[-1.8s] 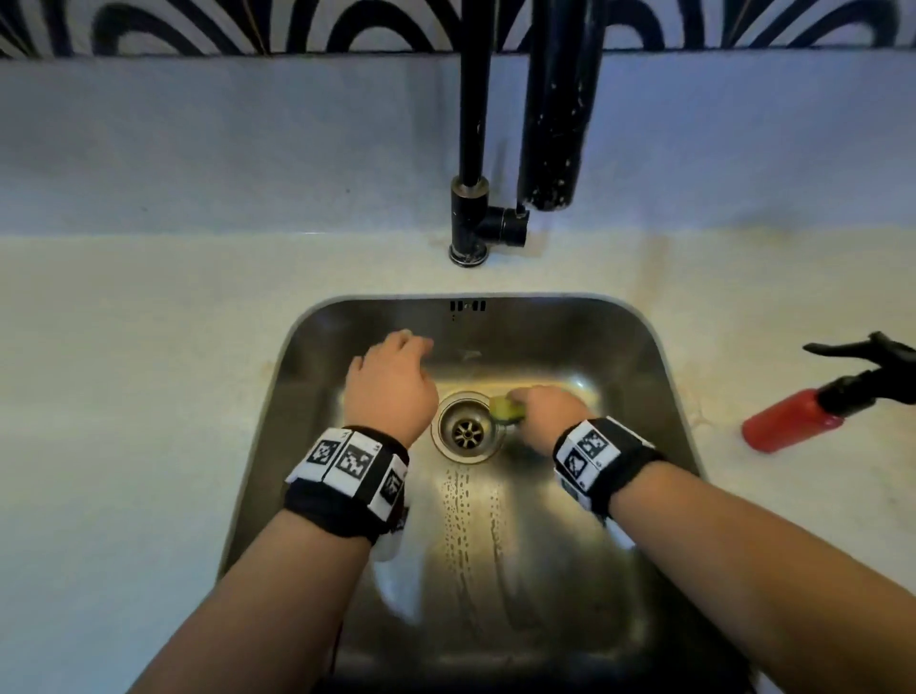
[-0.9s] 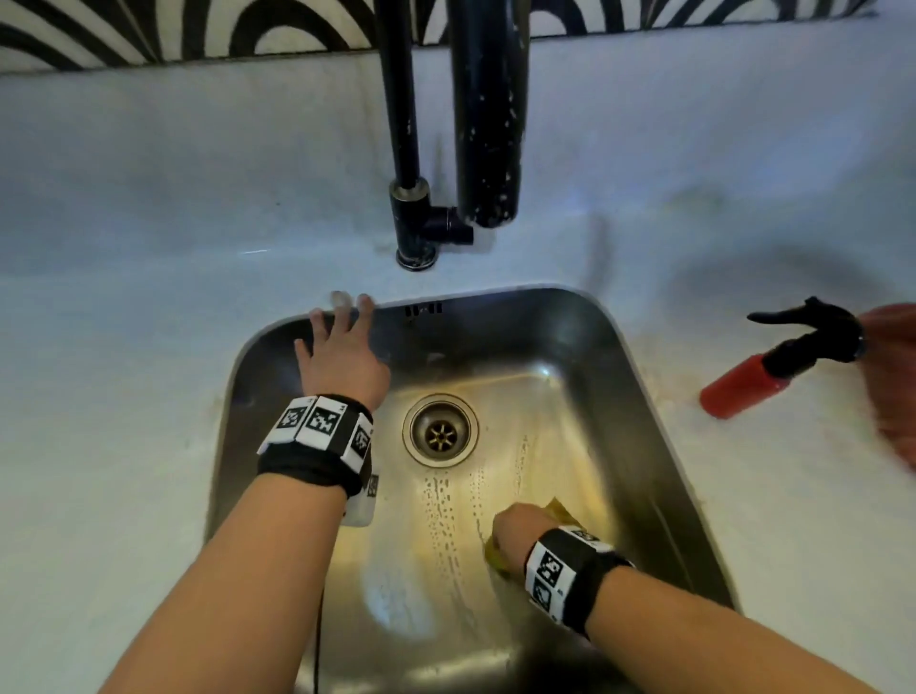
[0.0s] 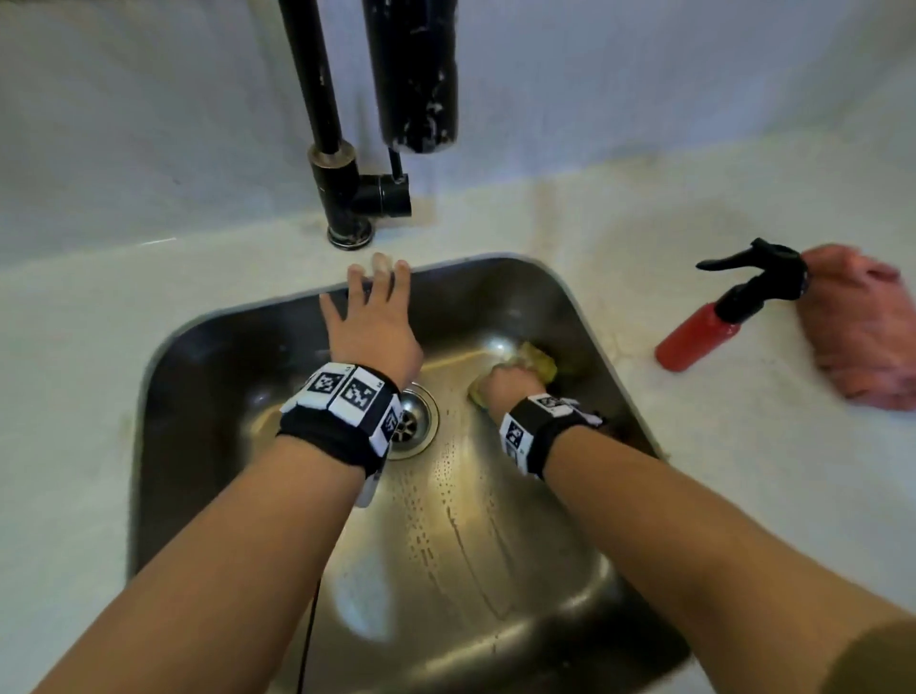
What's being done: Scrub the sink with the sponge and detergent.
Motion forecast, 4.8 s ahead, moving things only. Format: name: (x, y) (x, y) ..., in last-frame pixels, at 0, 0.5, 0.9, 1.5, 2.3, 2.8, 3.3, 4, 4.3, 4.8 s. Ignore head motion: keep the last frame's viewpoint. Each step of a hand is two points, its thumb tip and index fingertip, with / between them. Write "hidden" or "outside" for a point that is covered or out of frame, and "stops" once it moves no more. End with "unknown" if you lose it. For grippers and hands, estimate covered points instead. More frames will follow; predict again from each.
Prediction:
yellow and green sponge: (518, 369) (508, 342) (500, 319) (488, 284) (211, 361) (507, 306) (328, 359) (334, 415) (462, 333) outside
left hand: (399, 332)/(400, 255) (396, 329)/(404, 256) (389, 328)/(398, 255) (201, 376)/(209, 301) (177, 363)/(173, 307) (197, 364)/(192, 304) (195, 367)/(191, 298) (199, 364)/(202, 307) (300, 296)/(303, 261) (472, 13)/outside

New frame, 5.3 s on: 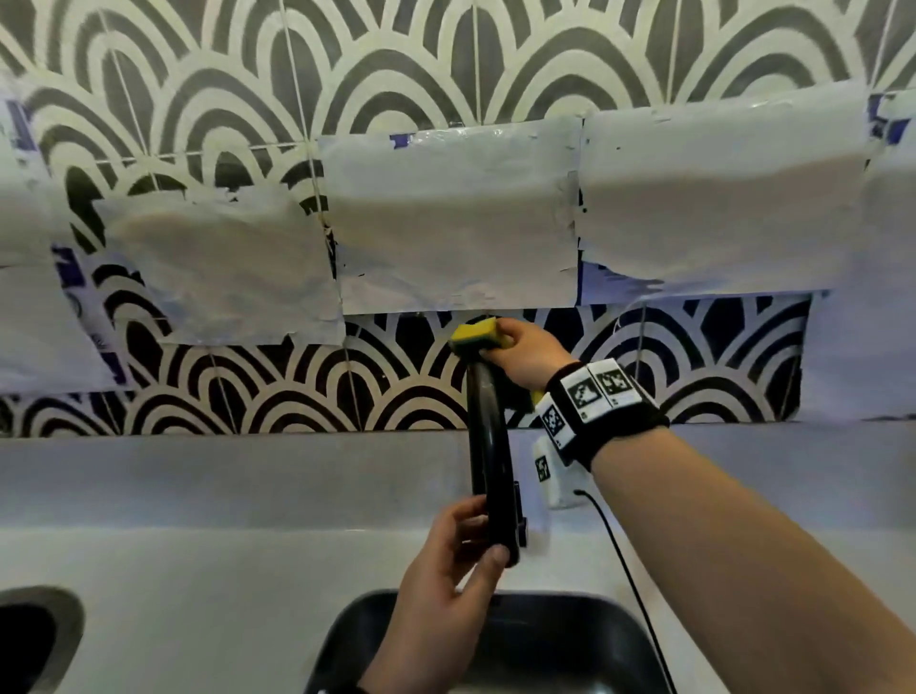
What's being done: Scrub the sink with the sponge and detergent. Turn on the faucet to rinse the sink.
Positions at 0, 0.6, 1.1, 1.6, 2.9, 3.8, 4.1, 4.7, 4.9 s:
yellow and green sponge: (487, 343) (497, 432) (509, 575) (517, 403) outside outside outside outside outside
left hand: (501, 554)/(497, 505) (475, 612)/(494, 527) (509, 655)/(483, 529) (485, 561)/(488, 523) outside outside outside outside outside
right hand: (482, 350)/(482, 326) (494, 498)/(471, 451) (527, 646)/(480, 594) (519, 411)/(531, 389) outside outside outside outside outside

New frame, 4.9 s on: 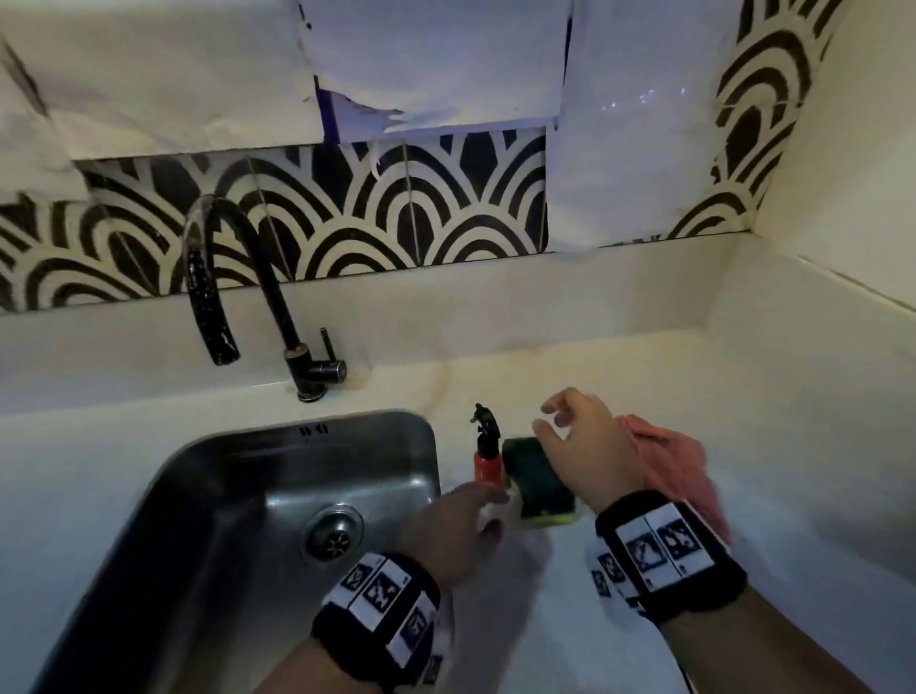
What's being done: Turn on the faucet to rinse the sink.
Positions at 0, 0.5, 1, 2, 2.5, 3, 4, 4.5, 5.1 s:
left hand: (498, 512)/(509, 488) (262, 410)/(256, 409) (211, 369)/(220, 348) (208, 352)/(234, 343) (208, 352)/(234, 344) (208, 353)/(235, 347) (227, 398)/(255, 394) (200, 510)/(208, 494) (163, 538)/(166, 512)
right hand: (539, 419)/(543, 412) (333, 396)/(340, 400) (329, 354)/(337, 351) (323, 342)/(331, 356) (333, 345)/(336, 355) (324, 344)/(331, 357) (321, 401)/(329, 396) (292, 482)/(275, 500) (301, 502)/(280, 509)

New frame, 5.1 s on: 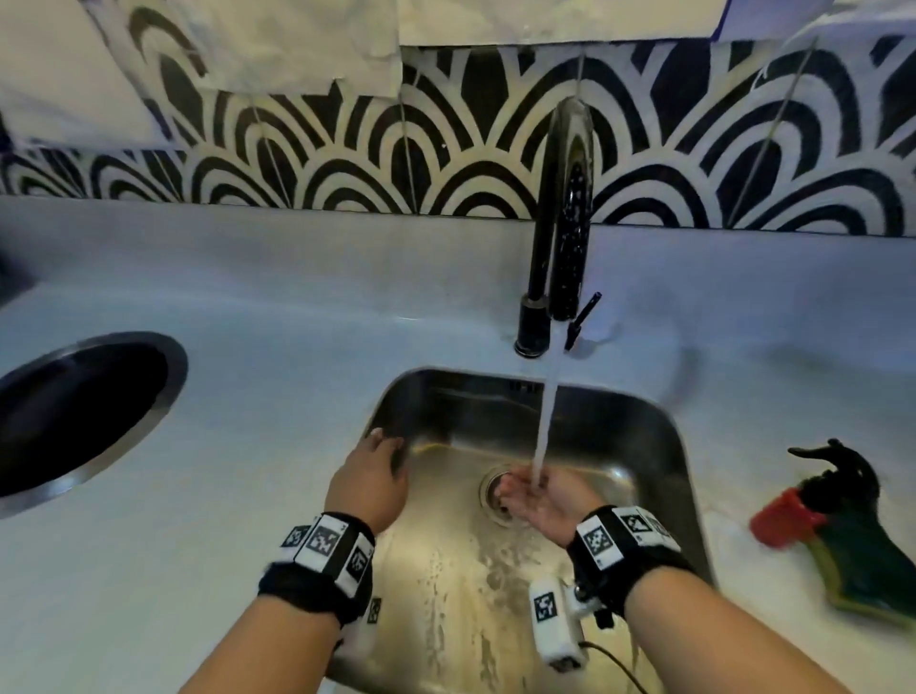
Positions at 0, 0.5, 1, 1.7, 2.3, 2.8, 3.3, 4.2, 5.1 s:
left hand: (402, 463)/(401, 436) (392, 460)/(399, 436) (447, 478)/(462, 465) (456, 472)/(479, 457) (402, 454)/(418, 437) (383, 461)/(390, 430) (496, 459)/(517, 477) (460, 494)/(473, 528) (406, 439)/(403, 429)
right hand: (531, 471)/(517, 474) (473, 476)/(454, 492) (488, 473)/(480, 477) (545, 475)/(525, 485) (485, 479)/(465, 495) (507, 463)/(491, 470) (553, 475)/(525, 477) (504, 519)/(489, 542) (540, 475)/(514, 482)

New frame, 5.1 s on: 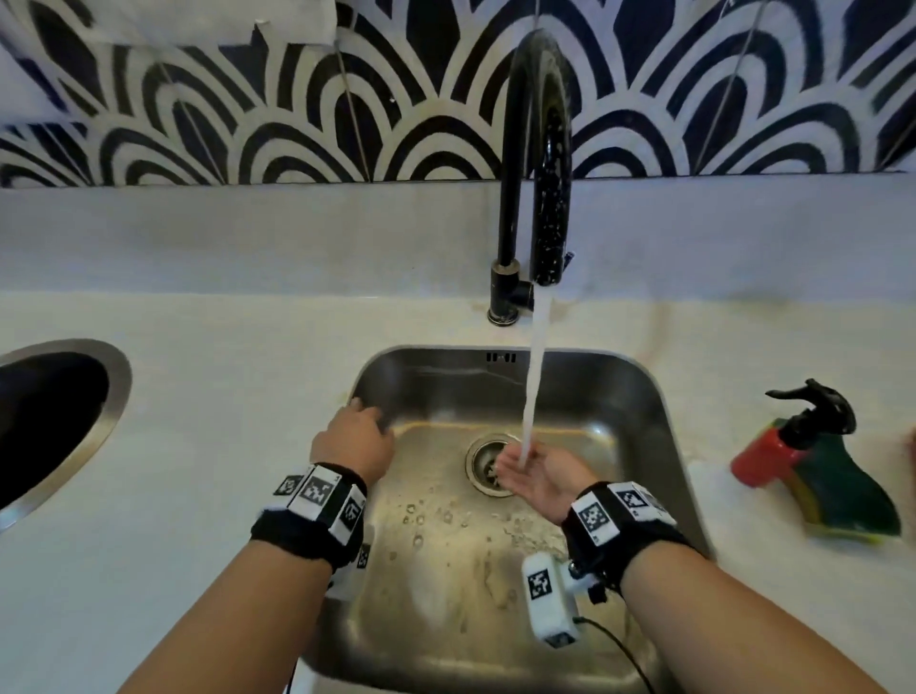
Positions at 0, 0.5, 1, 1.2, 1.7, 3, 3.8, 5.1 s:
left hand: (387, 425)/(382, 414) (365, 442)/(374, 426) (355, 434)/(365, 425) (361, 427)/(368, 423) (358, 422)/(370, 413) (339, 439)/(361, 415) (331, 447)/(353, 419) (310, 514)/(322, 491)
right hand: (528, 444)/(503, 454) (443, 494)/(432, 517) (477, 451)/(462, 456) (522, 445)/(500, 446) (502, 442)/(487, 443) (528, 437)/(502, 443) (370, 460)/(348, 479) (357, 525)/(355, 563)

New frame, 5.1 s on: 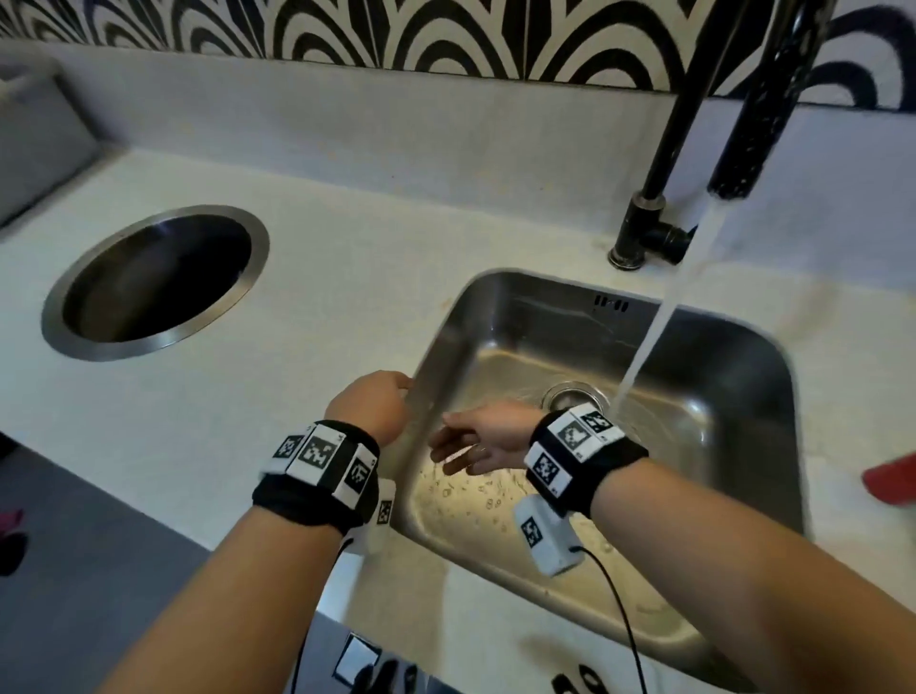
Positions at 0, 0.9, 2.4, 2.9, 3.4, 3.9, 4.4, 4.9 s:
left hand: (403, 395)/(415, 380) (415, 395)/(420, 373) (443, 349)/(452, 340) (441, 351)/(452, 341) (447, 346)/(455, 336) stops
right hand: (442, 418)/(435, 448) (543, 427)/(538, 462) (500, 473)/(497, 517) (573, 407)/(554, 430) (615, 390)/(587, 401) (454, 480)/(452, 495) (573, 394)/(555, 414) (613, 396)/(595, 403)

